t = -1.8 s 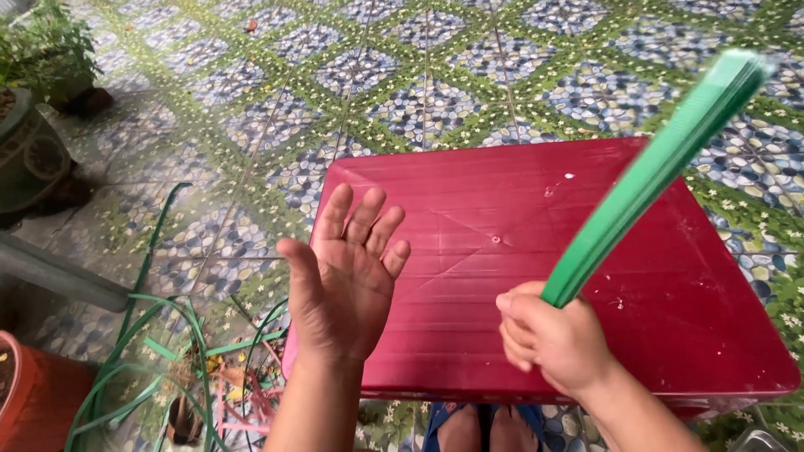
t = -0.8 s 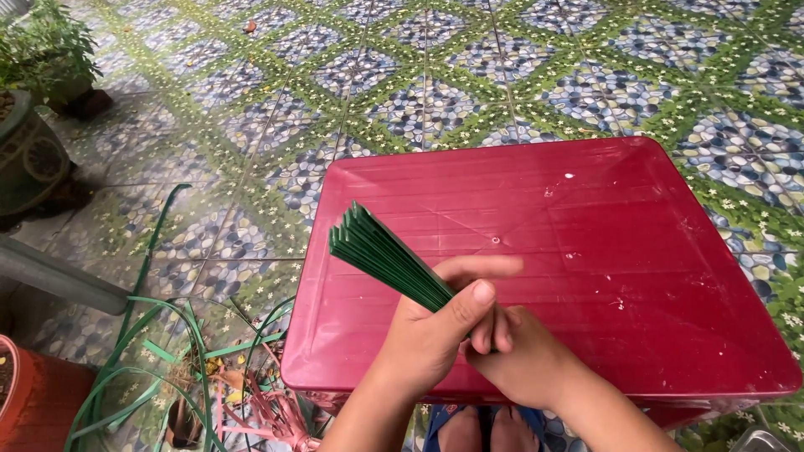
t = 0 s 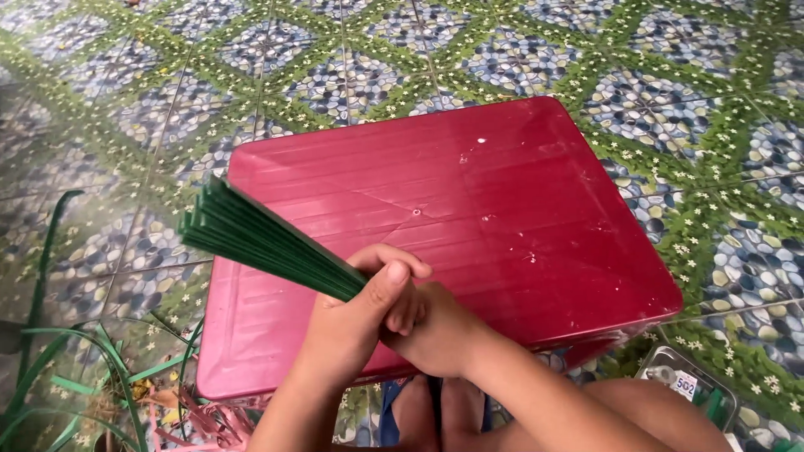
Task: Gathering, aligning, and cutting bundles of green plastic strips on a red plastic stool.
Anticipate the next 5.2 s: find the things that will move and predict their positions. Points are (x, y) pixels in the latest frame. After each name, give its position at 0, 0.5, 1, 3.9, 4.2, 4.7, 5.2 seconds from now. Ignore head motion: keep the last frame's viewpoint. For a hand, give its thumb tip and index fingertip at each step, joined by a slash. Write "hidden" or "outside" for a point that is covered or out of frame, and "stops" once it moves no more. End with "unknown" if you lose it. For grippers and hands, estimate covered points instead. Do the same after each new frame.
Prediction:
dark green strip bundle: (301, 257) (297, 257) (303, 250) hidden (315, 235) (314, 228) (297, 207)
light green strip bundle: hidden outside hidden outside outside outside (471, 128)
left hand: (402, 267)/(426, 275) (413, 269)/(433, 278) (420, 273)/(437, 283) (317, 227)/(312, 263) (343, 231)/(335, 269) (353, 223)/(372, 260) (361, 238)/(379, 257)
right hand: (383, 315)/(370, 313) (368, 318)/(351, 310) (343, 339)/(314, 327) outside outside (673, 187)/(678, 218) (438, 216)/(444, 241)

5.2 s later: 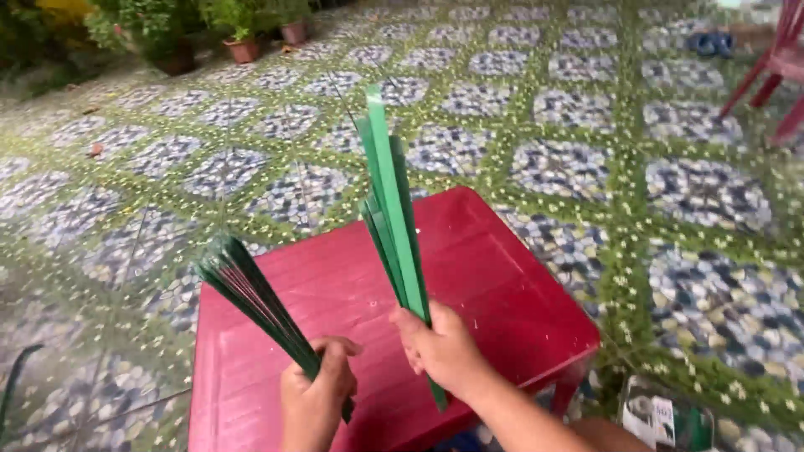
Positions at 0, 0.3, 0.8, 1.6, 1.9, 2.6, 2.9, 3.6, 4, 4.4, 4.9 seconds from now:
dark green strip bundle: (283, 329) (294, 327) (283, 330) (276, 329) (272, 323) (275, 321) (276, 329) (283, 322) (302, 325) (307, 317) (292, 318)
light green strip bundle: (402, 251) (405, 260) (418, 276) (463, 259) (457, 254) (435, 277) (442, 254) (440, 251) (414, 251) (360, 303) (338, 328)
left hand: (339, 343)/(357, 356) (345, 344)/(359, 356) (335, 344)/(351, 357) (329, 343)/(347, 358) (329, 343)/(348, 356) (330, 343)/(349, 358) (329, 346)/(349, 359) (337, 347)/(355, 361) (359, 349)/(369, 339) (362, 348)/(366, 334) (361, 349)/(355, 366)
right hand: (397, 312)/(406, 331) (397, 315)/(403, 329) (408, 313)/(409, 304) (469, 367)/(489, 369) (454, 364)/(472, 365) (408, 356)/(451, 376) (418, 286)/(437, 325) (433, 278)/(427, 306) (392, 312)/(398, 344) (383, 320)/(373, 357) (372, 349)/(367, 378)

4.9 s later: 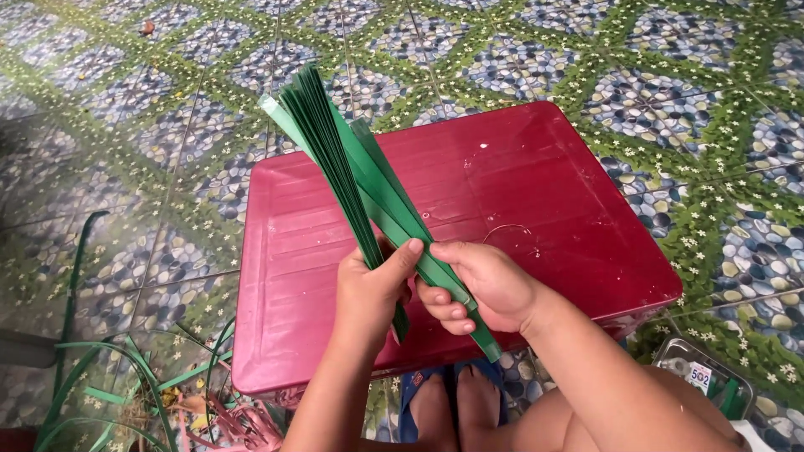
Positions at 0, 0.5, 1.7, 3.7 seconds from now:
light green strip bundle: (396, 220) (391, 228) (410, 246) hidden
left hand: (417, 245)/(407, 262) (422, 245)/(406, 266) (400, 239)/(423, 227) unknown
right hand: (430, 246)/(421, 274) (428, 250)/(424, 287) (430, 261)/(413, 302) (416, 291)/(415, 310)

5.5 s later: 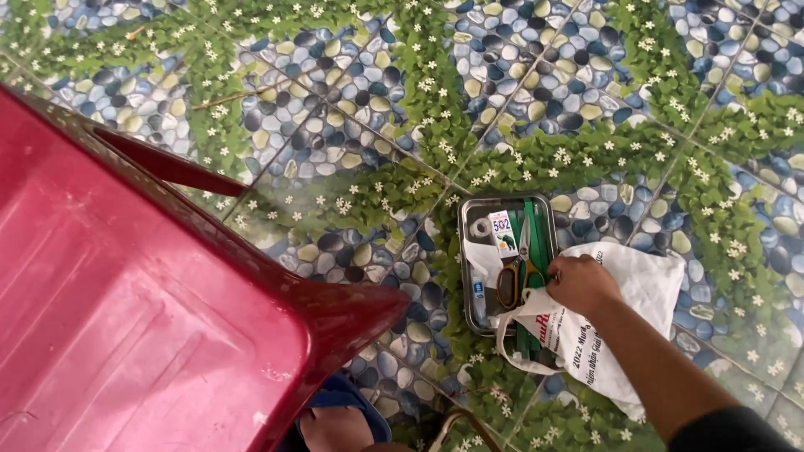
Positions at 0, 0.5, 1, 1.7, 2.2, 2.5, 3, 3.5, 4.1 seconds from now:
white printed cloth bag: (603, 320) (617, 333) (597, 359) stops
right hand: (555, 283)/(554, 278) (587, 348)/(592, 350) (557, 309)/(554, 293) outside unknown

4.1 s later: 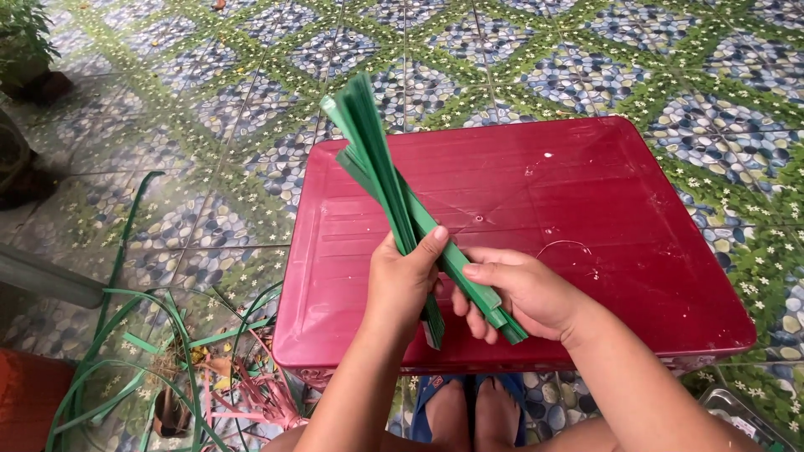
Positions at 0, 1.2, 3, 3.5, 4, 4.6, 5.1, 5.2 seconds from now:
dark green strip bundle: (392, 201) (406, 217) stops
light green strip bundle: (433, 239) (390, 194) (431, 208) stops
single green plastic strip: hidden (453, 191) (455, 287) (445, 275) (387, 238) (322, 246) (290, 265) (290, 266)
yellow-handled scissors: outside outside outside outside outside (540, 195) (474, 275) (471, 280)
left hand: (442, 230)/(437, 241) (401, 257)/(377, 229) (428, 269)/(451, 271) (428, 269)/(440, 267) (422, 228)/(436, 221) (442, 242)/(440, 224) (407, 222)/(395, 231) (408, 223)/(397, 232)
right hand: (464, 270)/(442, 273) (513, 235)/(503, 253) outside outside (776, 327)/(773, 324) (477, 241)/(493, 230) (453, 306)/(456, 301) (448, 308)/(453, 305)

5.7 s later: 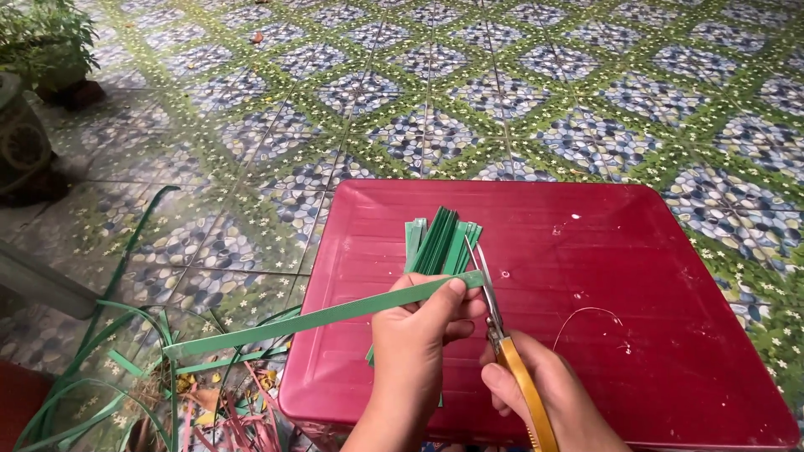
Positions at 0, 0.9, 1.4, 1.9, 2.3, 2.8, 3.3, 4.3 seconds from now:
single green plastic strip: (324, 316) (330, 321) (400, 292) (537, 330) (479, 350) (458, 381) (477, 399) (474, 324)
yellow-handled scissors: (500, 339) (504, 337) (597, 291) (584, 301) (527, 331) (557, 296) outside outside
left hand: (459, 282)/(454, 289) (465, 289)/(455, 296) (525, 353)/(523, 353) (542, 394)/(537, 398) (483, 289)/(495, 280) (477, 303)/(491, 293) (500, 337)/(511, 335) (468, 339)/(485, 330)
right hand: (486, 369)/(494, 383) (486, 358)/(506, 385) (552, 319)/(540, 315) (524, 344)/(547, 336) (498, 365)/(504, 355) (545, 329)/(542, 329) outside outside

